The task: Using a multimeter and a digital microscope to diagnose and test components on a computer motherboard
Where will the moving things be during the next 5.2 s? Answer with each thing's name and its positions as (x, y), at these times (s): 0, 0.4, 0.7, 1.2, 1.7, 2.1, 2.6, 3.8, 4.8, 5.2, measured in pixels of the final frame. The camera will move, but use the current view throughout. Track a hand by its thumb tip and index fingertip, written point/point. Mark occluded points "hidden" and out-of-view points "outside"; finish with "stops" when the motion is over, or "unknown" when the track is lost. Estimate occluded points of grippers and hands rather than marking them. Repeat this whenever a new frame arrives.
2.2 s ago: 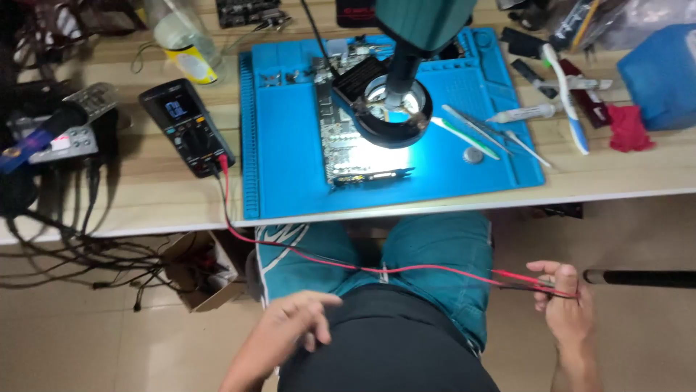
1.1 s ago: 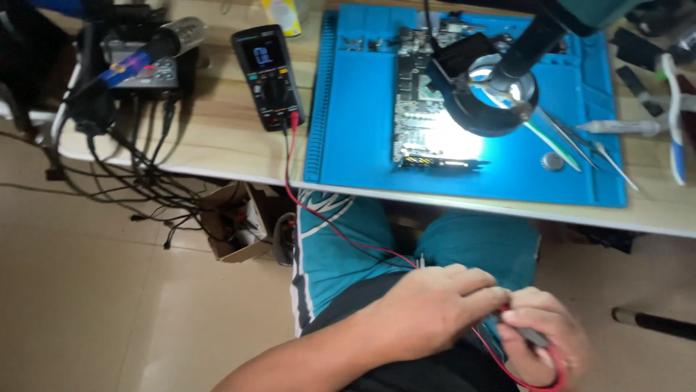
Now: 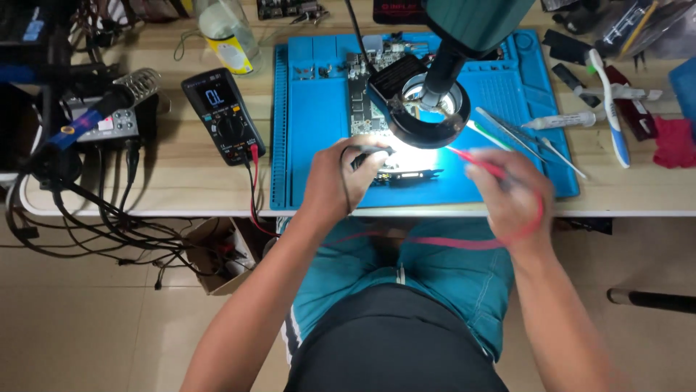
red multimeter probe: (486, 167) (483, 130) (469, 132) (465, 143) stops
black multimeter probe: (372, 150) (366, 134) (368, 136) (371, 145) stops
left hand: (381, 155)/(384, 144) (385, 141)/(391, 133) (388, 147)/(395, 138) (388, 153)/(397, 144) stops
right hand: (468, 165)/(475, 156) (459, 128)/(448, 142) (447, 143)/(443, 151) (423, 141)/(421, 139) (431, 141)/(428, 135) (431, 140)/(426, 134) (428, 139)/(422, 130) (427, 135)/(424, 136) (430, 135)/(425, 135) (435, 144)/(432, 140)

